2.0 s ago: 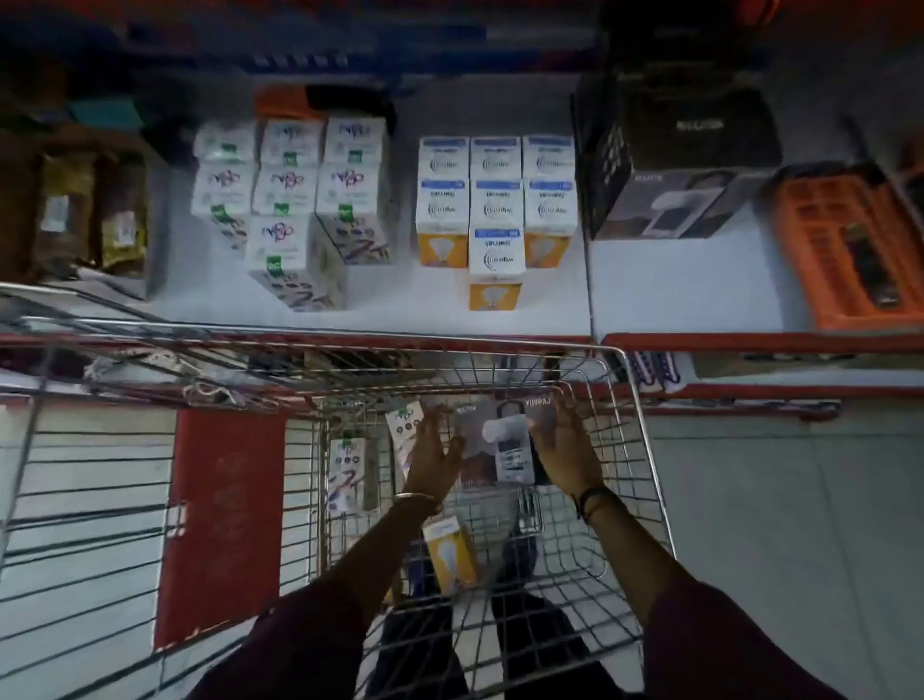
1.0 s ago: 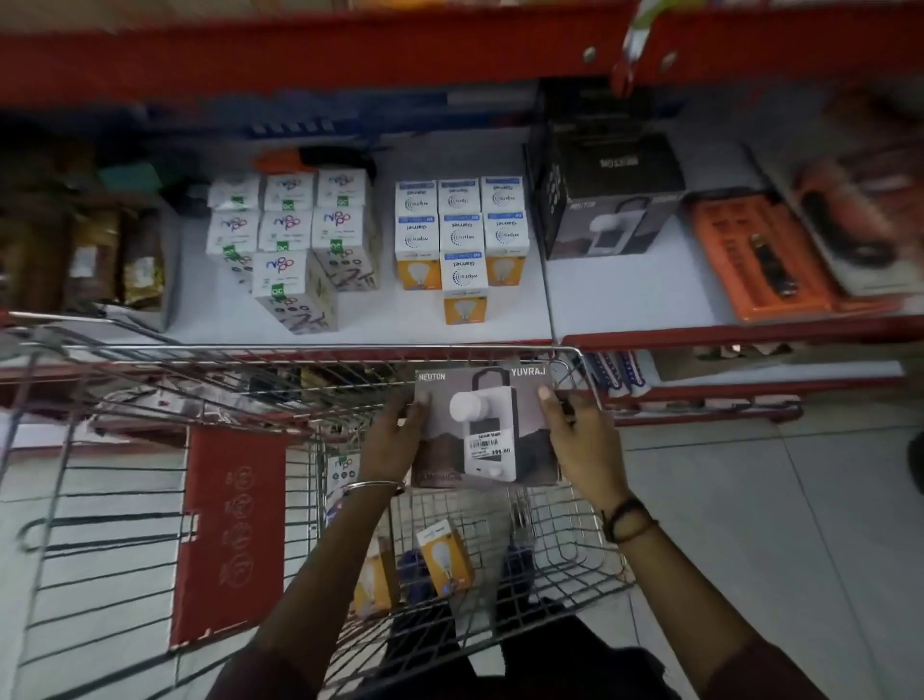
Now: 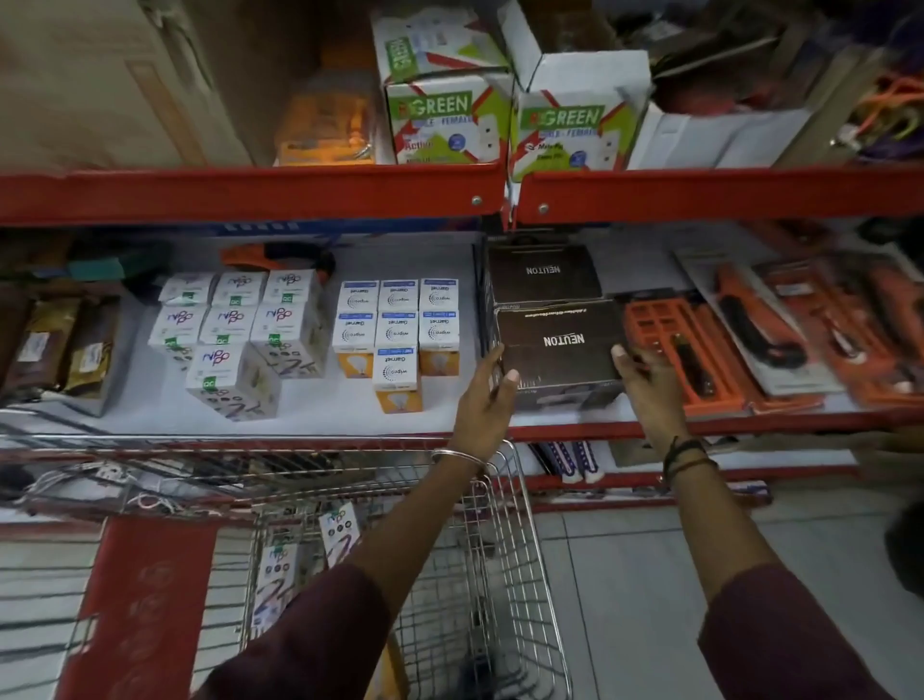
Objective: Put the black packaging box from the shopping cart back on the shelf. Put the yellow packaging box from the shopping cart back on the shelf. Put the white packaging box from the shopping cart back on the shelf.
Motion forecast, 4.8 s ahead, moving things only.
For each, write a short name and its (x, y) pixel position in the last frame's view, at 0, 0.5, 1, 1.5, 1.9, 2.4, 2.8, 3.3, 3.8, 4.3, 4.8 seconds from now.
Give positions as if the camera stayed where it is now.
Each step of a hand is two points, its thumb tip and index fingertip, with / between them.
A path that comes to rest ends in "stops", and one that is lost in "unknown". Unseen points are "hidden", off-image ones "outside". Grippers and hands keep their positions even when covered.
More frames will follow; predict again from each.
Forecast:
yellow and white bulb box: (387, 673) (387, 673) (387, 673) (384, 673) (379, 635) (389, 480) (438, 375) (440, 380) stops
yellow and white bulb box: outside outside outside (281, 694) (268, 664) (249, 509) (315, 391) (353, 379) stops
left hand: (515, 372)/(502, 343) (473, 416)/(465, 382) (318, 634)/(304, 605) (304, 678)/(301, 641) (276, 686)/(292, 612) (272, 535)/(274, 457) (306, 413)/(318, 358) (344, 403)/(346, 361) (266, 498)/(263, 471) (286, 561)/(263, 536) (283, 559)/(268, 532)
right hand: (613, 349)/(607, 348) (601, 379)/(623, 366) (382, 579)/(382, 570) (368, 669)/(381, 601) (362, 644)/(371, 580) (367, 519)/(387, 445) (420, 397)/(440, 336) (436, 401)/(440, 350) (387, 443)/(394, 412) (314, 537)/(341, 496) (310, 539)/(332, 514)

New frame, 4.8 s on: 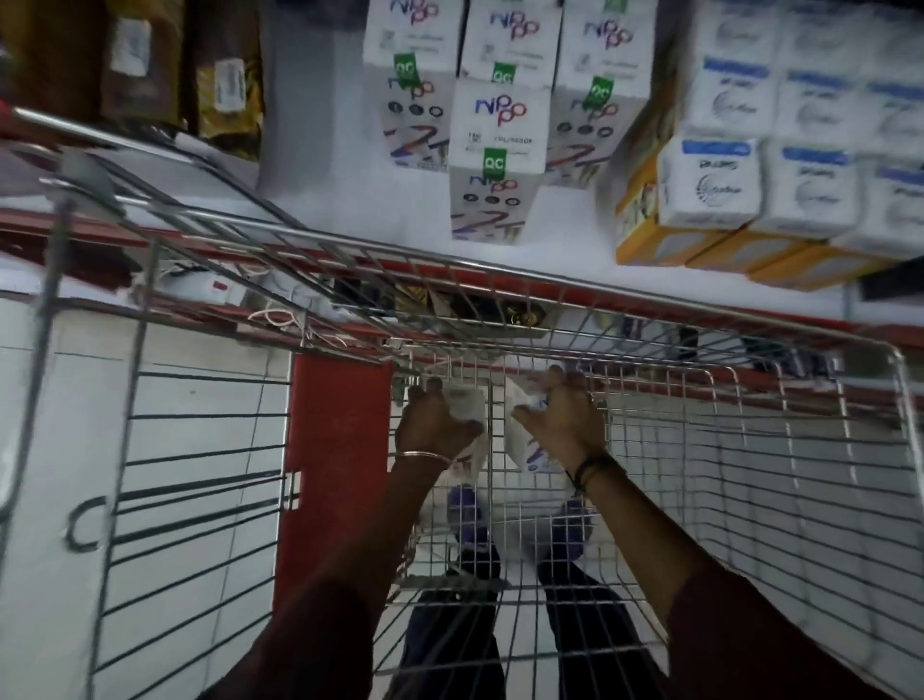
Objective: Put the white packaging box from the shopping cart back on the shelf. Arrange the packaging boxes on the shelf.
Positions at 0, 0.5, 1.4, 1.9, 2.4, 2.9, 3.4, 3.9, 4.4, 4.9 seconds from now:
yellow and white bulb box: (866, 224) (866, 224) (866, 224) (866, 224) (866, 224) (866, 224) (866, 224) (851, 219) (837, 221) (834, 215)
yellow and white bulb box: (693, 199) (693, 199) (693, 199) (693, 199) (693, 199) (693, 199) (693, 199) (719, 196) (713, 199) (729, 192)
white Nippo box: (463, 427) (453, 370) (353, 138) (387, 146) (400, 157) (409, 158) (405, 130) stops
white Nippo box: (531, 420) (613, 372) (619, 150) (602, 164) (591, 170) stops
left hand: (478, 425)/(448, 387) (475, 418)/(413, 342) (400, 152)/(328, 117) (424, 137)/(354, 120) (381, 103)/(362, 146) (390, 94)/(368, 130) (436, 100)/(392, 64) (724, 208)/(777, 113) (700, 206)/(754, 132) (714, 207)/(744, 146)
right hand: (513, 409)/(534, 381) (607, 392)/(680, 355) (563, 164)/(673, 142) (584, 153)/(652, 155) (601, 129)/(620, 168) (599, 131)/(628, 142) (662, 168)/(687, 153) (829, 273)/(873, 198) (843, 274)/outside (833, 259)/(909, 146)

